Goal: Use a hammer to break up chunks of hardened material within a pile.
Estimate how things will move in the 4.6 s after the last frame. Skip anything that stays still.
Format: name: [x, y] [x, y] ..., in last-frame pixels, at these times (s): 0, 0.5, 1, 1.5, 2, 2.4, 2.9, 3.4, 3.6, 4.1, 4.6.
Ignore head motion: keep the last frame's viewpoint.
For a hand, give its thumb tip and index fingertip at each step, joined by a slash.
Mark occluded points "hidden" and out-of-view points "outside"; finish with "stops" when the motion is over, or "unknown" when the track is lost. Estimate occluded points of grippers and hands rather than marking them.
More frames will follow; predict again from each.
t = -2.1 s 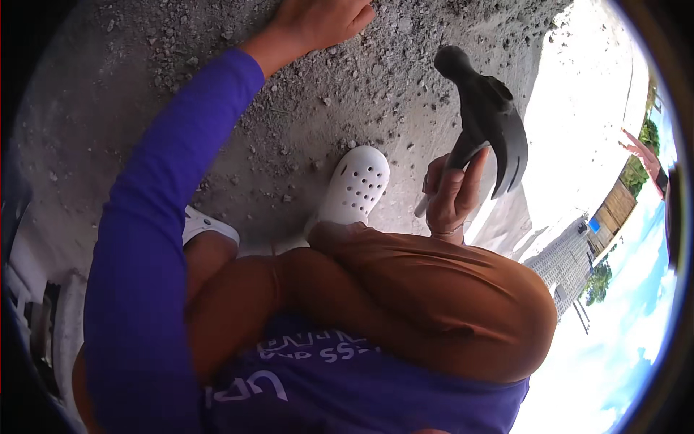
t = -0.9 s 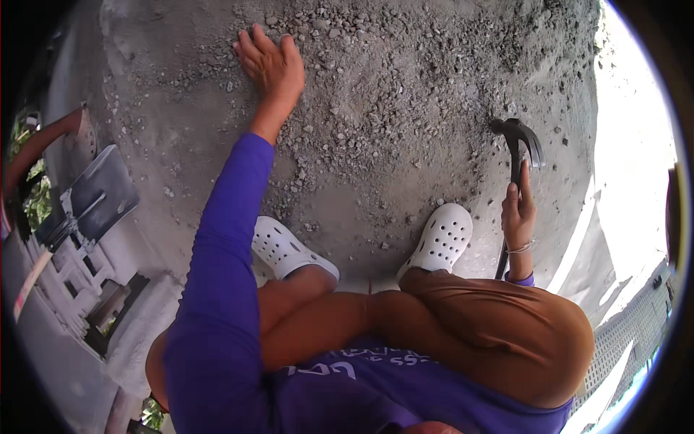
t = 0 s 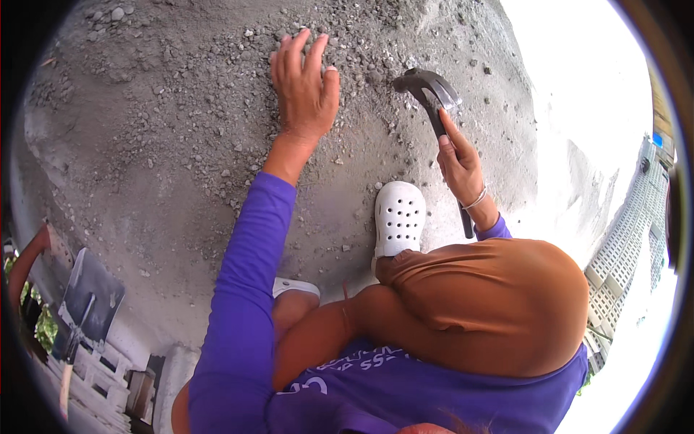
black claw hammer: [436, 114] [410, 117] [403, 119] [371, 105] [371, 107] [402, 59] [410, 39] [364, 47] [376, 30] [418, 39] [382, 69]
left hand: [330, 68]/[325, 38] [300, 79]/[302, 50] [299, 82]/[302, 57] [284, 81]/[281, 50] [281, 82]/[279, 49] [278, 82]/[262, 51] [280, 84]/[260, 55] [280, 81]/[258, 53] [284, 85]/[264, 55] [283, 82]/[266, 53] [286, 83]/[270, 52]
right hand: [440, 141]/[440, 114] [418, 142]/[416, 114] [411, 142]/[406, 111] [384, 132]/[372, 103] [388, 133]/[377, 99] [398, 97]/[388, 45] [409, 66]/[399, 9] [381, 69]/[365, 33] [371, 58]/[362, 15] [426, 57]/[419, 7] [396, 85]/[386, 57]

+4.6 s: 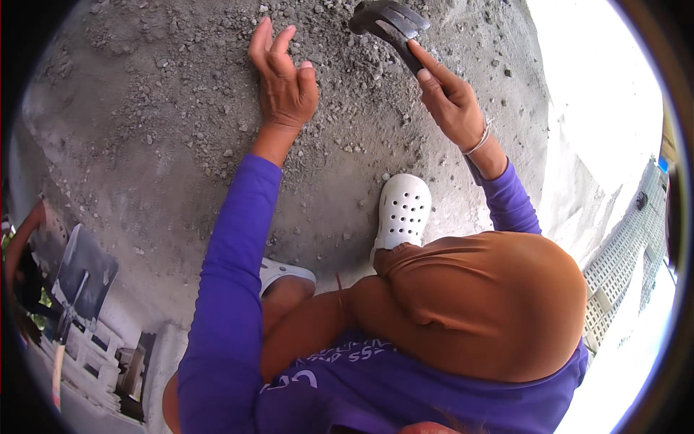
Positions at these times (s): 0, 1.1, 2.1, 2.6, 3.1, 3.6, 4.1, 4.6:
black claw hammer: [410, 56] [405, 83] [390, 40] [386, 20] [412, 23] [410, 19] [403, 21] [397, 17]
left hand: [306, 58]/[292, 24] [323, 64]/[313, 33] [334, 83]/[343, 42] [358, 102]/[370, 64] [372, 125]/[383, 95] [364, 124]/[384, 98] [342, 137]/[364, 109] [344, 138]/[354, 106]
right hand: [423, 75]/[415, 45] [415, 110]/[416, 80] [423, 52]/[392, 45] [413, 20]/[389, 16] [423, 29]/[413, 16] [428, 25]/[416, 14] [422, 27]/[409, 14] [419, 20]/[401, 9]

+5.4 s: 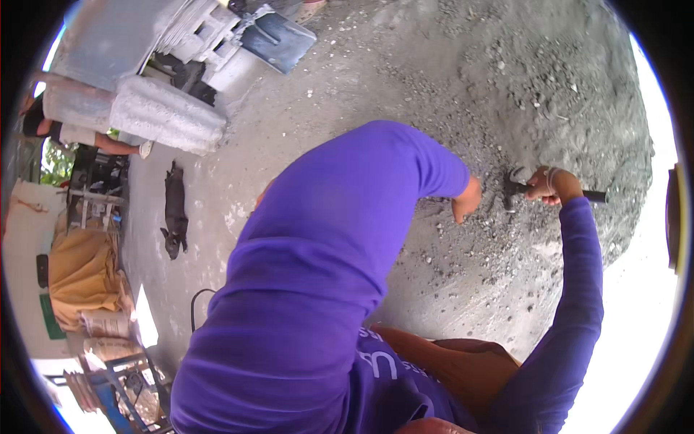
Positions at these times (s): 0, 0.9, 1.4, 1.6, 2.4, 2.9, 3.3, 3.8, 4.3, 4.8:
black claw hammer: [528, 190] [542, 217] [551, 314] [548, 337] [552, 335] [555, 325] [556, 330] [559, 325] [524, 337] [522, 340]
large oval gray chunk: hidden hidden hidden hidden hidden hidden hidden hidden [585, 165] [560, 229]
left hand: [459, 224]/[460, 207] [540, 156]/[538, 149] [597, 153]/[601, 151] [594, 189]/[604, 182] [585, 246]/[598, 235] [570, 241]/[575, 230] [576, 248]/[586, 248] [554, 272]/[561, 271] [587, 158]/[596, 155] [587, 222]/[593, 217]
right hand: [533, 202]/[535, 195] [541, 230]/[544, 221] [546, 313]/[546, 310] [542, 342]/[541, 340] [538, 331]/[541, 330] [555, 332]/[555, 331] [542, 327]/[546, 324] [557, 326]/[557, 325] [520, 329]/[540, 319] [520, 330]/[535, 325]

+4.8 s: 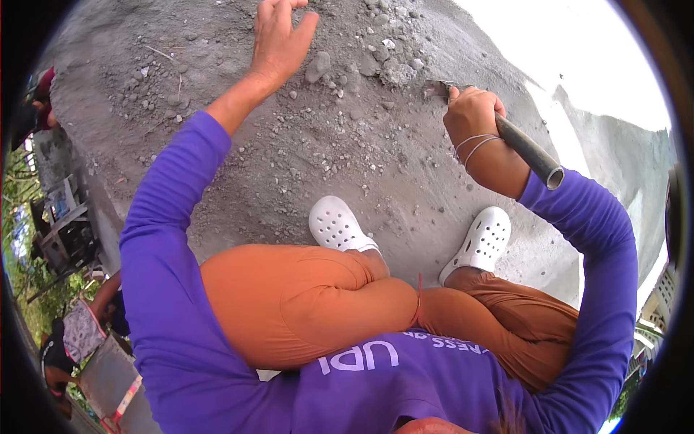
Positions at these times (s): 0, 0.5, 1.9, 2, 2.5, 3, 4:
black claw hammer: [488, 117] [491, 119] [432, 106] [442, 95] [447, 91] [444, 96] [441, 87]
large oval gray chunk: [318, 67] hidden [377, 97] stops
left hand: [303, 19]/[298, 4] [377, 107]/[374, 86] [365, 62]/[380, 35] [365, 63]/[379, 39] [375, 81]/[393, 58] [388, 77]/[408, 53] [346, 40]/[363, 28]
right hand: [473, 120]/[469, 91] [470, 117]/[456, 88] [434, 113]/[440, 95] [441, 108]/[447, 89] [442, 100]/[455, 78] [448, 117]/[453, 89] [433, 112]/[444, 77]

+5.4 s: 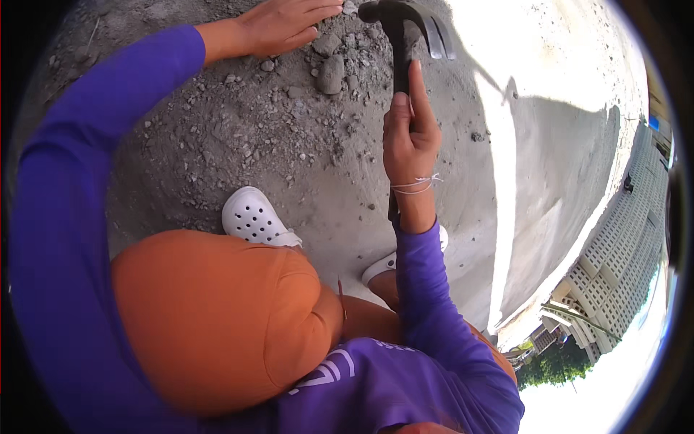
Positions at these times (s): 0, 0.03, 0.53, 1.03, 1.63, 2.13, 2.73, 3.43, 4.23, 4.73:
black claw hammer: [401, 71] [416, 73] [407, 76] [380, 79] [411, 69] [398, 68] [499, 90] [438, 80] [388, 66] [371, 55]
left hand: [312, 27]/[337, 0] [312, 26]/outside [312, 29]/[338, 3] [312, 29]/[339, 4] [314, 30]/[340, 4] [323, 27]/outside [330, 17]/outside [322, 28]/[344, 6] [327, 68]/[344, 50] [306, 70]/[324, 39]
right hand: [398, 98]/[419, 64] [409, 99]/[435, 63] [398, 103]/[417, 74] [376, 105]/[389, 74] [403, 90]/[417, 65] [394, 85]/[407, 58] [474, 119]/[521, 92] [415, 109]/[444, 84] [387, 84]/[393, 58] [371, 87]/[379, 58]

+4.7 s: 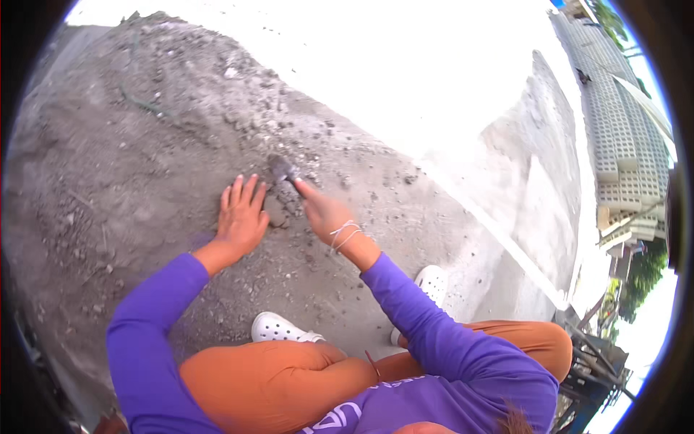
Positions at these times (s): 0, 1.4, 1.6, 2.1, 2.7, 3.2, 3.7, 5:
black claw hammer: [293, 181] [280, 176] [305, 172] [318, 157] [320, 157] [335, 168] [363, 181] [330, 185]
left hand: [261, 214]/[260, 185] [248, 182]/[248, 173] [265, 189]/[269, 174] [271, 195]/[282, 174] [259, 204]/[280, 176] [274, 207]/[290, 178] [267, 207]/[281, 179] [253, 214]/[270, 189]
right hand: [306, 204]/[299, 180] [298, 206]/[287, 183] [310, 197]/[309, 172] [324, 189]/[323, 162] [326, 188]/[324, 162] [341, 193]/[341, 168] [362, 198]/[374, 157] [328, 210]/[328, 181]

